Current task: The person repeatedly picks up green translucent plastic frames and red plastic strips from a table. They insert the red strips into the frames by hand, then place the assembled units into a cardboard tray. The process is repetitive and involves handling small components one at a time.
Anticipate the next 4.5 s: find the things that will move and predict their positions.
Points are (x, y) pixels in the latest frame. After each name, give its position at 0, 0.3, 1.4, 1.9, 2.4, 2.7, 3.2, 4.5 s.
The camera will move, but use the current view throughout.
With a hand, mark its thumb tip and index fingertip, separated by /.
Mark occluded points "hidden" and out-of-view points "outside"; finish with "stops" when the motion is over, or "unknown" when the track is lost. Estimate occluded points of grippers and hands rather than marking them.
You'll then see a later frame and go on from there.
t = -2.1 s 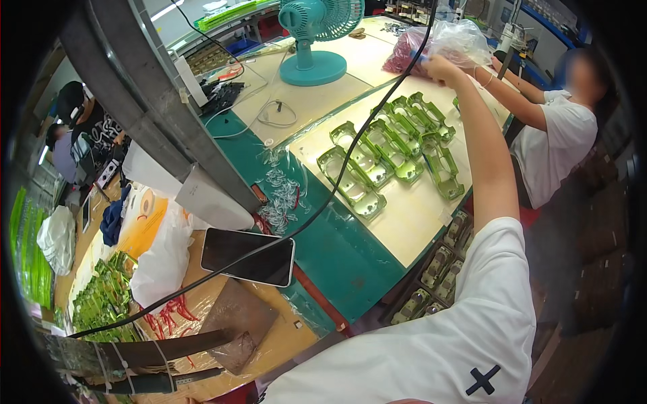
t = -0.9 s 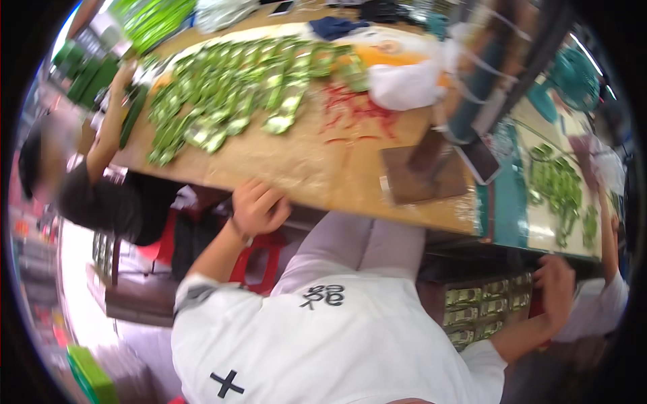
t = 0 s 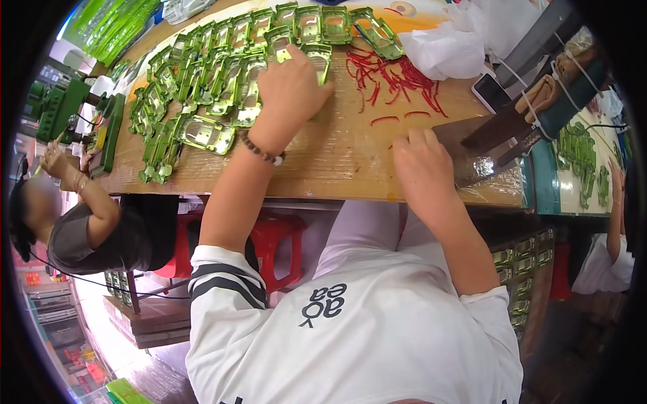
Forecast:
green toy car shell: (315, 67) (302, 56) (423, 213) (428, 214) (431, 216) (440, 219) (485, 227) (503, 223)
red plastic strip: (391, 147) (393, 179) (461, 208) (460, 218) hidden hidden hidden hidden
left hand: (331, 86)/(291, 56) (322, 83)/(286, 48) (413, 249)/(421, 179) (419, 252)/(428, 182) (423, 251)/(428, 190) (436, 257)/(435, 193) (442, 195)/(440, 158) (456, 205)/(466, 154)
right hand: (412, 157)/(405, 149) (411, 186)/(402, 170) (450, 219)/(470, 199) (441, 228)/(464, 208) (426, 245)/(466, 213) (421, 250)/(473, 219) (497, 188)/(475, 183) (504, 174)/(478, 162)

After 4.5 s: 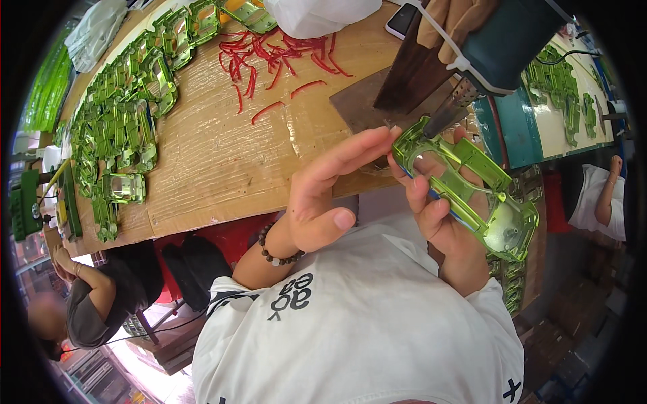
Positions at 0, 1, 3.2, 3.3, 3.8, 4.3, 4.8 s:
green toy car shell: (465, 189) (462, 191) (540, 82) (540, 82) hidden hidden hidden
green toy car shell: (145, 137) (145, 137) (145, 137) (145, 137) (145, 137) (146, 119) (169, 206)
red plastic strip: (267, 109) (267, 109) (267, 109) (267, 109) (258, 131) (249, 155) (344, 225)
left hand: (354, 217)/(375, 126) (381, 214)/(390, 114) (287, 165)/(267, 125) (279, 155)/(267, 123) (147, 151)/(125, 140) (162, 127)/(134, 126) (203, 248)/(156, 174)
right hand: (451, 132)/(400, 131) (474, 126)/(421, 121) (542, 206)/(551, 209) (537, 212)/(545, 210) (277, 126)/(274, 112) (275, 154)/(262, 143) (350, 210)/(345, 202)

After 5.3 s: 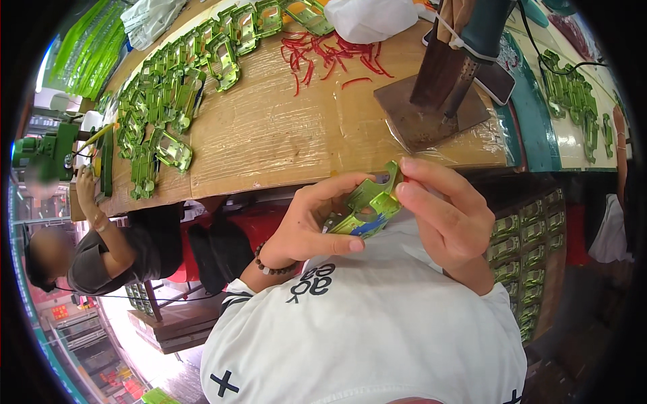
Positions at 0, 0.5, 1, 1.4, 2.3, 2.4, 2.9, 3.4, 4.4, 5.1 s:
green toy car shell: (366, 205) (367, 196) (364, 193) (365, 190) (367, 189) (364, 195) (329, 163) (346, 156) (361, 189) (368, 197)
red plastic strip: (400, 184) (394, 191) (390, 191) (390, 187) (388, 171) (378, 167) (383, 197) (366, 211) (407, 203) (383, 197)
left hand: (361, 250)/(371, 178) (365, 242)/(367, 169) (367, 237)/(364, 165) (367, 233)/(362, 163) (369, 226)/(363, 159) (366, 228)/(361, 164) (350, 221)/(364, 204) (362, 208)/(363, 205) (359, 241)/(376, 235) (365, 248)/(383, 247)
right hand: (406, 194)/(403, 182) (400, 203)/(403, 175) (394, 200)/(398, 177) (384, 207)/(396, 173) (392, 186)/(393, 168) (395, 179)/(392, 165) (402, 201)/(396, 193) (389, 217)/(380, 206) (406, 189)/(406, 176) (398, 201)/(394, 177)

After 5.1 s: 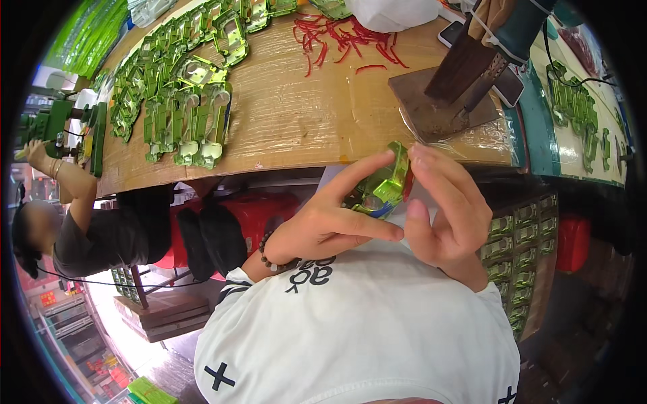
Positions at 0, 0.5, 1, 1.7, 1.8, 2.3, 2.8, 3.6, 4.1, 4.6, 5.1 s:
green toy car shell: (382, 184) (373, 240) (381, 242) (368, 213) (372, 196) (434, 188) (473, 158) (491, 169) (497, 164) (495, 164) (494, 170)
red plastic strip: (408, 182) (453, 229) (430, 238) hidden hidden hidden hidden hidden hidden hidden hidden
left hand: (374, 237)/(395, 236) (319, 239)/(366, 218) (338, 215)/(383, 187) (339, 190)/(379, 158) (345, 180)/(381, 142) (415, 246)/(425, 144) (415, 137)/(411, 85) (407, 146)/(419, 100) (387, 116)/(386, 132) (404, 124)/(402, 129) (393, 119)/(395, 138)
right hand: (415, 189)/(416, 164) (446, 269)/(456, 223) (417, 273)/(424, 229) (408, 218)/(422, 203) (410, 203)/(429, 178) (435, 196)/(459, 163) (473, 137)/(441, 118) (485, 144)/(464, 119) (485, 139)/(464, 119) (498, 136)/(477, 115) (499, 142)/(472, 116)

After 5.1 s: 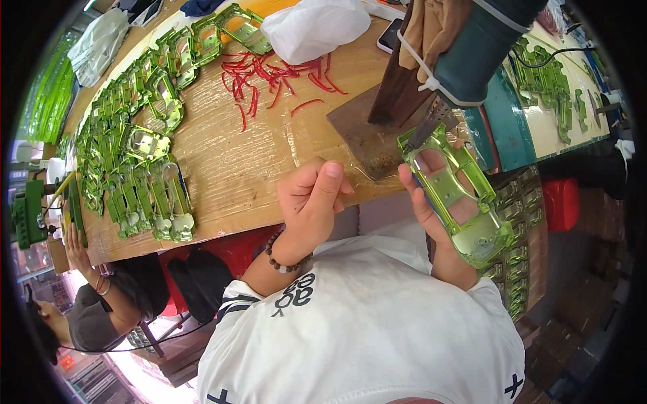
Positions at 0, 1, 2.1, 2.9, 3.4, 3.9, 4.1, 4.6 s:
green toy car shell: (455, 195) (466, 186) (459, 183) (506, 86) (507, 78) (507, 78) (507, 78) (503, 62)
green toy car shell: hidden hidden (564, 119) (564, 119) (558, 107) (567, 87) stops
green toy car shell: (580, 109) (580, 109) (580, 109) (580, 109) (580, 109) (579, 106) (584, 103) (594, 111)
left hand: (335, 166)/(342, 183) (359, 173)/(349, 167) (335, 167)/(307, 123) (327, 161)/(307, 122) (322, 162)/(307, 130) (296, 159)/(284, 131) (290, 155)/(279, 128) (308, 154)/(301, 125)
right hand: (461, 152)/(426, 134) (467, 144)/(432, 135) (466, 146)/(427, 144) (498, 66)/(505, 74) (557, 114)/(564, 112) (570, 114)/(572, 111) (570, 97)/(575, 93) (491, 83)/(495, 62)

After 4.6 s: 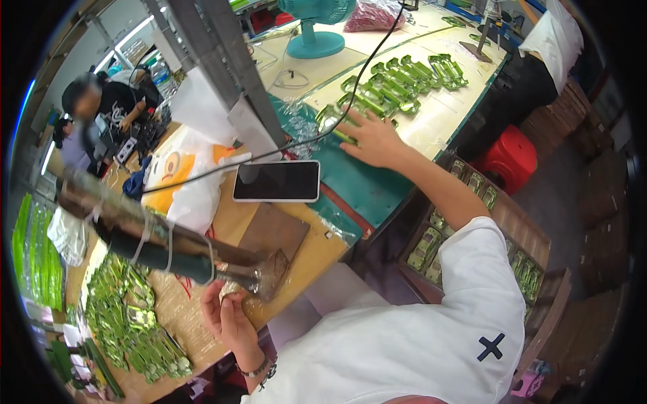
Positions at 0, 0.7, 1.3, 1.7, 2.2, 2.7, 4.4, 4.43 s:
green toy car shell: (172, 351) (172, 351) (176, 341) (219, 351) (259, 347) (248, 352) (301, 295) (303, 296)
red plastic strip: (213, 269) (213, 269) (224, 288) (233, 303) (249, 325) (248, 333) hidden hidden
left hand: (226, 302)/(213, 286) (186, 347)/(170, 341) (190, 350)/(161, 342) (235, 372)/(203, 339) (266, 368)/(249, 324) (258, 368)/(245, 324) (259, 320)/(242, 285) (258, 322)/(243, 285)
right hand: (344, 147)/(339, 125) (450, 155)/(450, 151) (219, 282)/(221, 281) (231, 322)/(214, 321) (264, 321)/(244, 327) (260, 339)/(242, 331) (300, 263)/(263, 273) (300, 263)/(264, 273)

